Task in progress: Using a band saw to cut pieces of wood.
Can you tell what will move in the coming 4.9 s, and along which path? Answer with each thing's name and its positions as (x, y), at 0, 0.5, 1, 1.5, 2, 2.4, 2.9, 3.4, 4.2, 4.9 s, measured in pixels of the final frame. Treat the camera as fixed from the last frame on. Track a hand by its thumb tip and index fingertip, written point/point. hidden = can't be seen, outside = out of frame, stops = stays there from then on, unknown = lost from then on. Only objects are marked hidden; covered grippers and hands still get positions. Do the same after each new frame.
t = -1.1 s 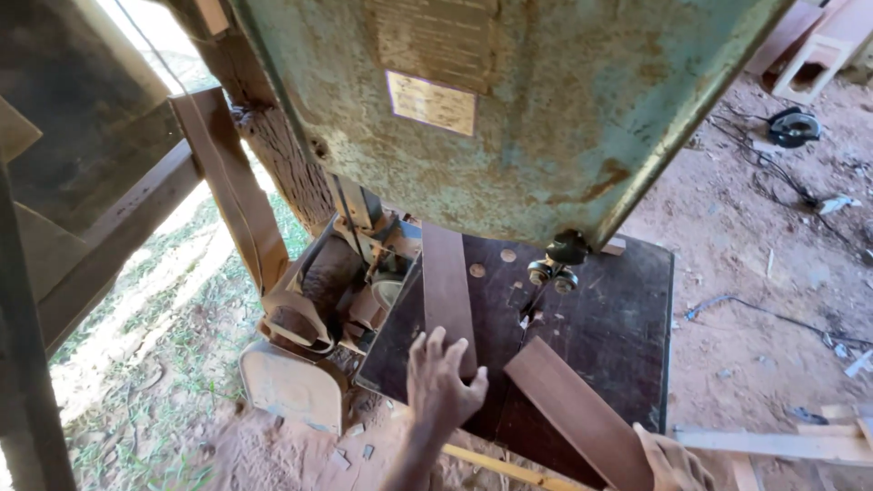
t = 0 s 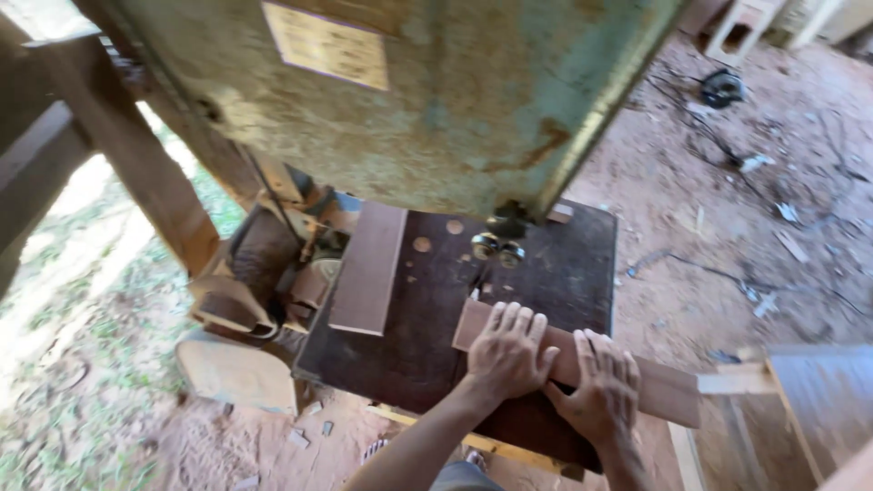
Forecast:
reddish-brown wooden plank: (576, 363) (580, 353) (579, 348) (579, 347) (581, 345) (579, 344) (580, 340) stops
left hand: (553, 348)/(538, 314) (550, 334)/(537, 311) (549, 327)/(535, 306) (547, 325)/(534, 307) (547, 323)/(534, 305) (545, 321)/(533, 304) (545, 318)/(534, 302) stops
right hand: (546, 378)/(582, 333) (550, 365)/(584, 327) (550, 362)/(585, 322) (551, 358)/(585, 322) (553, 355)/(586, 321) (552, 352)/(585, 321) (554, 351)/(586, 318) (553, 352)/(582, 314) (554, 348)/(583, 315) (556, 345)/(584, 309)

